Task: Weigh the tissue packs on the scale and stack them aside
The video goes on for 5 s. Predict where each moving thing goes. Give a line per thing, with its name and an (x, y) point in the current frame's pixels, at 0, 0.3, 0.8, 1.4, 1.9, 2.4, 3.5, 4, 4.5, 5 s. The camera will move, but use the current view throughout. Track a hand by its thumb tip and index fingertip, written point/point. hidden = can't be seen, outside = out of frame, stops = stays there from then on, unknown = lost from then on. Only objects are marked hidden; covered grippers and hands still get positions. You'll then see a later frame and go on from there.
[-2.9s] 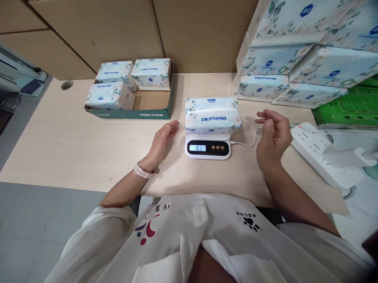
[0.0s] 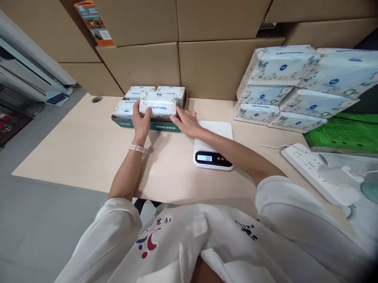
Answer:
floral tissue pack: (158, 107) (166, 111) stops
floral tissue pack: (279, 65) (279, 65) (282, 65) (276, 69) (216, 128) (216, 129) (216, 129) (216, 129) (216, 129) (207, 111)
left hand: (152, 105)/(142, 97) (166, 115)/(159, 106) (228, 64)/(235, 64) (243, 64)/(261, 65) (204, 140)/(203, 123) (176, 132)/(183, 131) (177, 134)/(184, 134) (178, 134)/(184, 135) (184, 135)/(192, 132) (188, 119)/(195, 108)
right hand: (168, 114)/(171, 108) (183, 113)/(182, 110) (310, 83)/(311, 75) (309, 75)/(298, 76) (232, 146)/(233, 136) (271, 140)/(265, 132) (266, 140)/(256, 135) (263, 140)/(254, 135) (251, 143)/(243, 132) (218, 131)/(230, 103)

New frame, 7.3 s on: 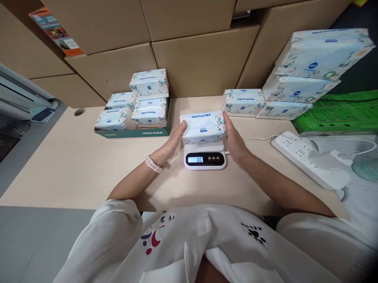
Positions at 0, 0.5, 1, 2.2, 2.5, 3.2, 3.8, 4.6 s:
floral tissue pack: (203, 127) (203, 127) (203, 127) (203, 127) (203, 127) (203, 127) (195, 121) (144, 100)
left hand: (187, 118)/(194, 121) (171, 135)/(174, 133) (171, 135)/(174, 134) (173, 134)/(175, 136) (173, 135)/(175, 136) (173, 136)/(176, 136) (174, 124)/(180, 113) (134, 99)/(117, 83)
right hand: (227, 121)/(221, 109) (247, 142)/(238, 129) (247, 140)/(235, 131) (243, 140)/(231, 133) (236, 141)/(227, 132) (250, 138)/(239, 127) (209, 134)/(211, 116) (219, 92)/(220, 84)

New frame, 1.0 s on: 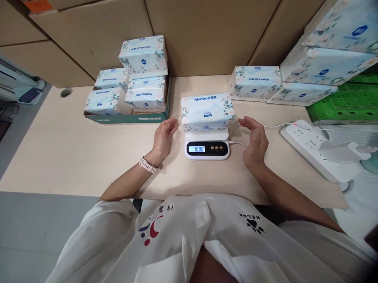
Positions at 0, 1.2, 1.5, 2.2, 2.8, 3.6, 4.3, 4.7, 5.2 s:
floral tissue pack: (207, 112) (207, 112) (207, 112) (207, 112) (198, 106) (137, 77) stops
floral tissue pack: (255, 83) (255, 83) (255, 83) (255, 83) (255, 83) (255, 83) (232, 83) (218, 92) (208, 111)
left hand: (170, 121)/(174, 120) (172, 121)/(175, 122) (172, 121)/(175, 122) (172, 122)/(175, 123) (173, 109)/(180, 94) (121, 74)/(97, 51) (210, 63)/(210, 70) (191, 84)/(204, 76) (165, 125)/(170, 119)
right hand: (257, 129)/(243, 118) (252, 129)/(238, 120) (244, 130)/(233, 118) (261, 127)/(247, 114) (213, 121)/(216, 100) (228, 68)/(230, 59) (266, 62)/(239, 73) unknown

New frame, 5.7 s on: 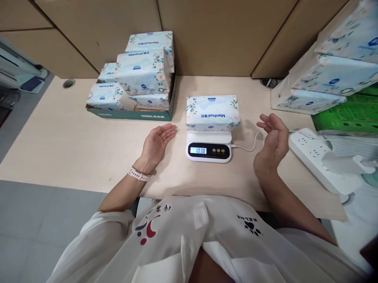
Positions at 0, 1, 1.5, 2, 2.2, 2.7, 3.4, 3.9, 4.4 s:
left hand: (161, 127)/(172, 126) (161, 127)/(170, 126) (161, 127)/(170, 126) (163, 127)/(172, 127) (161, 123)/(178, 123) (162, 122)/(182, 123) (164, 125)/(182, 120) (168, 126)/(179, 115) (181, 114)/(182, 91)
right hand: (274, 133)/(270, 115) (279, 130)/(259, 121) (277, 130)/(257, 122) (276, 129)/(255, 123) (276, 129)/(255, 123) (274, 129)/(255, 123) (247, 138)/(243, 116) (238, 140)/(241, 115) (219, 145)/(226, 113)

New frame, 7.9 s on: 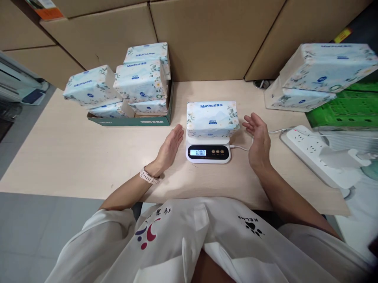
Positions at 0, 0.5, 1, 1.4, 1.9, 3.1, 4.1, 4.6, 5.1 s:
floral tissue pack: (213, 119) (213, 119) (213, 119) (213, 119) (213, 119) (212, 120) (120, 53) stops
floral tissue pack: (326, 68) (326, 68) (326, 68) (326, 68) (326, 68) (326, 68) (326, 68) (289, 69) (258, 70)
left hand: (173, 129)/(180, 123) (173, 129)/(180, 123) (173, 129)/(181, 123) (173, 129)/(181, 123) (172, 128)/(180, 123) (185, 126)/(186, 111) (68, 48)/(34, 21) (246, 45)/(258, 54) unknown
right hand: (260, 126)/(250, 113) (259, 126)/(246, 115) (260, 126)/(245, 116) (261, 127)/(245, 116) (262, 126)/(247, 116) (247, 125)/(235, 115) (219, 44)/(230, 21) unknown

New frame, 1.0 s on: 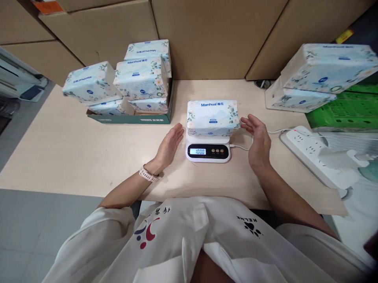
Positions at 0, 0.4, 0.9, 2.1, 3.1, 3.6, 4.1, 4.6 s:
floral tissue pack: (213, 118) (213, 118) (213, 118) (212, 119) (121, 49) stops
floral tissue pack: (327, 68) (327, 68) (327, 68) (327, 68) (327, 68) (293, 68) (260, 69) (210, 117)
left hand: (173, 127)/(181, 122) (173, 127)/(181, 122) (172, 127)/(180, 122) (186, 125)/(187, 110) (68, 42)/(32, 14) (248, 44)/(260, 53) unknown
right hand: (260, 126)/(246, 115) (261, 126)/(246, 116) (263, 125)/(247, 116) (248, 125)/(236, 114) (221, 42)/(232, 18) unknown

